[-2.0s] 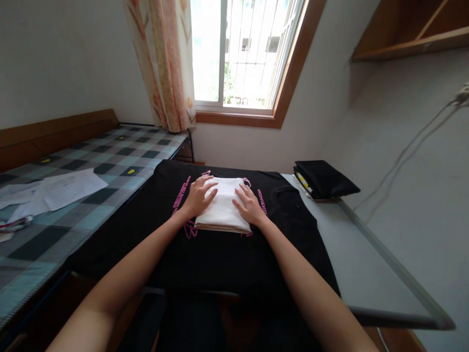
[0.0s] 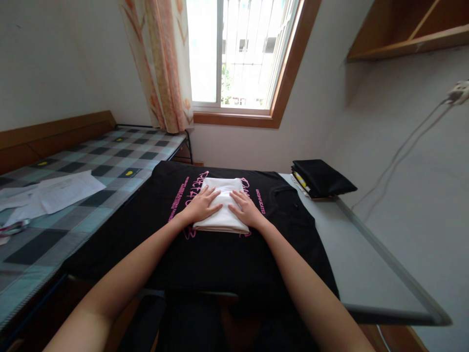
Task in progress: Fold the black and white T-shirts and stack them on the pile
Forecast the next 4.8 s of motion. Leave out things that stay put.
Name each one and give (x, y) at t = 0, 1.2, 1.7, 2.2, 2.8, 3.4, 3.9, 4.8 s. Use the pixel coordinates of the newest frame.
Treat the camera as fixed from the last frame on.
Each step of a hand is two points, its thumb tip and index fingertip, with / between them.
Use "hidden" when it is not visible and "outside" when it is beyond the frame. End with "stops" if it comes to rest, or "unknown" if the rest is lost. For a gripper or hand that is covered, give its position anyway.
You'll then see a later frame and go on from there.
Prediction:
white T-shirt: (223, 205) (223, 205) (223, 204) (223, 201) (222, 202) (226, 197) stops
right hand: (228, 206)/(228, 194) (228, 206)/(228, 194) (231, 202)/(231, 192) (245, 196)/(242, 193) (230, 180)/(230, 179) (237, 176)/(241, 178) (250, 199)/(257, 204) (249, 201)/(254, 205)

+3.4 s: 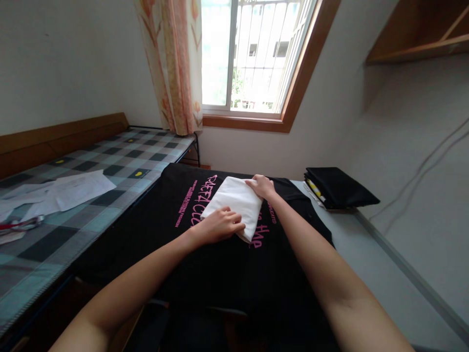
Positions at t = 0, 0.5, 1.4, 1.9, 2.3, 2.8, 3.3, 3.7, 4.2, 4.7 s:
white T-shirt: (234, 203) (236, 201) (236, 201) (236, 201) (237, 201) (237, 202) (238, 201) (229, 199) (224, 194) (229, 196)
left hand: (235, 229)/(240, 228) (206, 196)/(211, 199) (212, 196)/(206, 202) (212, 196)/(207, 201) (212, 196)/(207, 201) (217, 204)/(207, 200) (211, 215)/(225, 208) (202, 195)/(205, 198) (240, 228)/(242, 210) (235, 225)/(234, 206)
right hand: (247, 181)/(251, 183) (260, 207)/(268, 213) (259, 209)/(264, 213) (259, 209)/(264, 215) (261, 209)/(264, 215) (260, 212)/(265, 215) (262, 207)/(260, 206) (252, 217)/(251, 217) (257, 199)/(254, 198) (257, 203)/(258, 201)

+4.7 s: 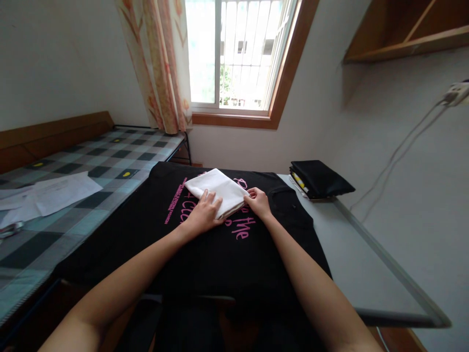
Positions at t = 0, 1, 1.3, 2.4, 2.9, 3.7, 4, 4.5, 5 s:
left hand: (224, 219)/(223, 201) (210, 217)/(210, 209) (208, 217)/(209, 211) (212, 208)/(217, 208) (210, 216)/(210, 218) (209, 213)/(206, 216) (209, 212)/(207, 215) (214, 213)/(214, 209) (214, 210)/(210, 209)
right hand: (245, 196)/(246, 195) (238, 208)/(241, 204) (240, 213)/(239, 207) (221, 217)/(219, 215) (221, 216)/(221, 217) (221, 215)/(222, 215) (223, 213)/(221, 212) (222, 212)/(222, 211) (217, 220)/(212, 215)

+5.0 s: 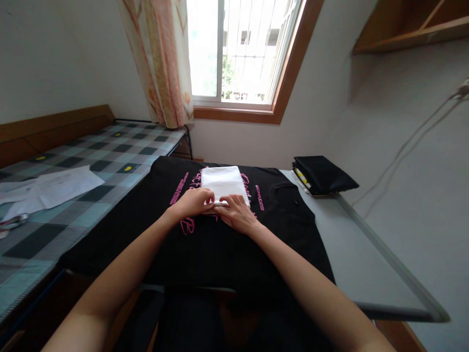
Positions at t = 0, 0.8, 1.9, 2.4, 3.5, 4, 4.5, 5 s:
left hand: (216, 204)/(212, 204) (216, 202)/(213, 204) (223, 208)/(222, 206) (223, 204)/(220, 206) (213, 212)/(221, 211) (206, 201)/(209, 203) (209, 214)/(211, 208) (211, 213)/(211, 210)
right hand: (219, 214)/(213, 209) (213, 220)/(212, 209) (237, 206)/(235, 204) (230, 209)/(228, 209) (243, 207)/(240, 206) (238, 205)/(247, 211) (242, 198)/(245, 203) (242, 202)/(245, 203)

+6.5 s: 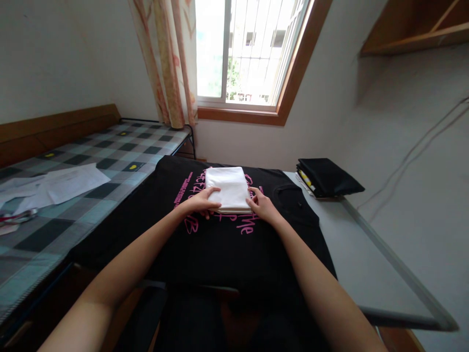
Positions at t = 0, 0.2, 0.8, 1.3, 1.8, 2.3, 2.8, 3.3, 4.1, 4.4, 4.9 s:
white T-shirt: (227, 190) (228, 190) (229, 190) (224, 181) (224, 193) (225, 192) (213, 190) (216, 191) stops
left hand: (223, 206)/(220, 191) (224, 207)/(221, 191) (223, 208)/(221, 192) (197, 177)/(199, 168) (203, 187)/(198, 176) (207, 202)/(196, 173) (194, 179)/(194, 180) (212, 186)/(213, 182) (217, 189)/(219, 181) (206, 186)/(205, 180) (206, 186)/(204, 180)
right hand: (247, 200)/(247, 190) (246, 188)/(248, 184) (238, 175)/(240, 176) (249, 176)/(250, 174) (250, 194)/(252, 200) (252, 192)/(252, 187) (231, 211)/(225, 208) (243, 201)/(237, 200) (244, 200)/(243, 190) (239, 203)/(241, 194) (240, 205)/(241, 196)

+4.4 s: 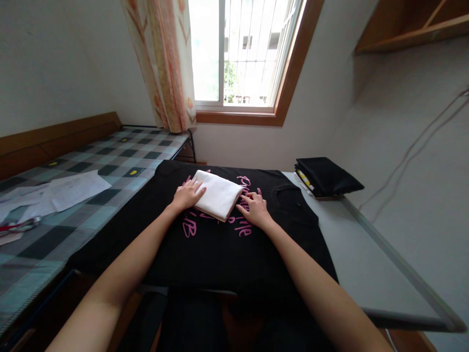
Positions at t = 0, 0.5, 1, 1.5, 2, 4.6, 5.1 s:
white T-shirt: (215, 194) (215, 194) (215, 194) (215, 194) (214, 193) (341, 152) hidden
left hand: (204, 188)/(203, 183) (204, 189)/(203, 182) (204, 189)/(203, 182) (204, 189)/(203, 182) (210, 192)/(212, 186) (223, 206)/(229, 197) (224, 209)/(229, 205)
right hand: (237, 205)/(239, 196) (238, 206)/(239, 197) (240, 205)/(237, 196) (234, 212)/(224, 212) (239, 210)/(227, 212) (346, 163)/(355, 163) unknown

